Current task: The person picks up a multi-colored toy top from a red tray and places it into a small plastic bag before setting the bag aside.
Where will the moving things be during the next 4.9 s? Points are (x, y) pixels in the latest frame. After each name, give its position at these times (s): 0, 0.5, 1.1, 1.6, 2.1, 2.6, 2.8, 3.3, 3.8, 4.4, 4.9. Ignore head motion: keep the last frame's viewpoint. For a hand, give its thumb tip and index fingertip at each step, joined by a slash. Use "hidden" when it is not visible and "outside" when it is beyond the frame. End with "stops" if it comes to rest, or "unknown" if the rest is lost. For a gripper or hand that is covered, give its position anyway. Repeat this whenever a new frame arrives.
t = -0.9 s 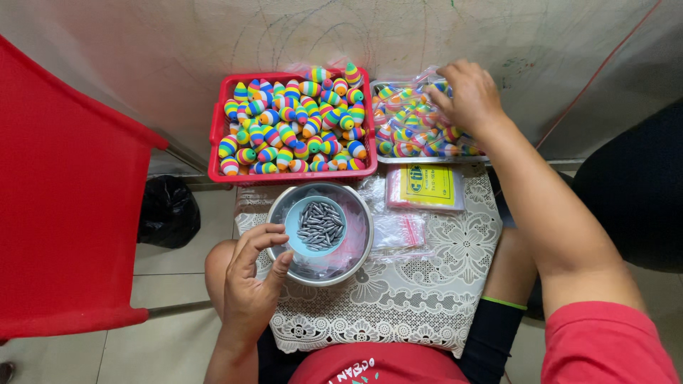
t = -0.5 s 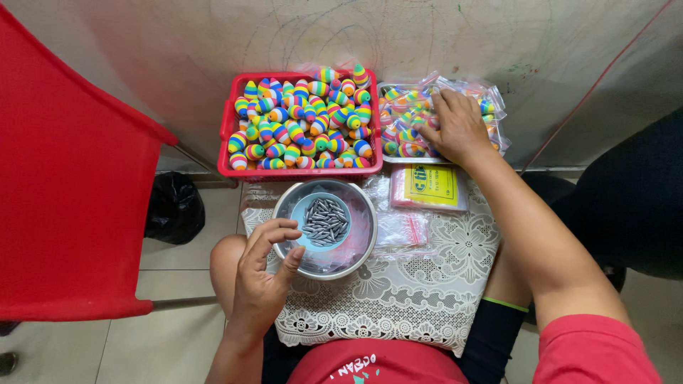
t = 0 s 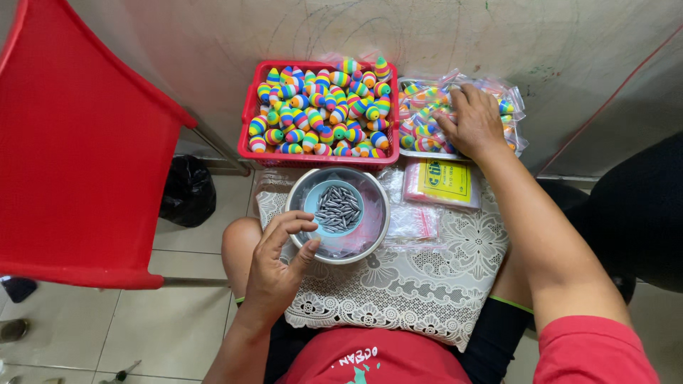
left hand: (315, 240)/(315, 229) (312, 239)/(311, 229) (317, 235)/(311, 221) (322, 233)/(314, 218) (321, 233)/(312, 220) (307, 233)/(300, 221) (308, 231)/(298, 223) (305, 230)/(304, 230) (317, 224)/(318, 226) (344, 236)/(338, 231) (365, 247)/(356, 237)
right hand: (436, 115)/(452, 90) (434, 117)/(449, 92) (433, 110)/(450, 85) (433, 112)/(448, 88) (517, 117)/(503, 119) (442, 225)/(433, 233) (430, 237)/(424, 243) (400, 257)/(402, 262) (413, 244)/(413, 242) (402, 229)/(386, 218) (394, 231)/(378, 221)

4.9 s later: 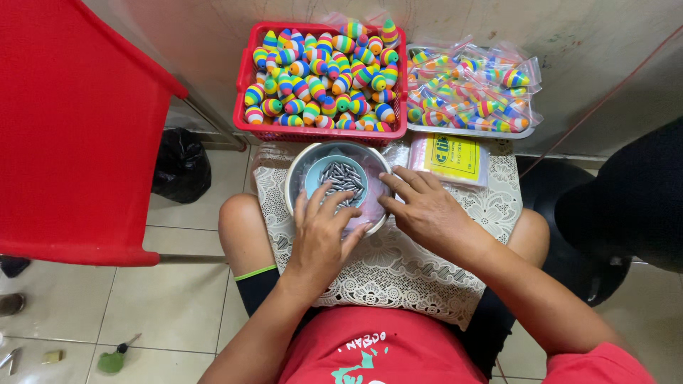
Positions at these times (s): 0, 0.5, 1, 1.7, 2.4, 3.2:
rainbow-striped toy top: hidden hidden hidden (322, 68) (317, 174) (318, 172)
left hand: (369, 227)/(359, 217) (347, 220)/(339, 211) (343, 223)/(337, 211) (343, 222)/(337, 211) (310, 213)/(303, 207) (330, 220)/(325, 213)
right hand: (398, 212)/(382, 200) (387, 157)/(381, 145) (321, 105)/(319, 78) (326, 98)/(325, 80) (328, 175)/(319, 171) (386, 178)/(380, 176)

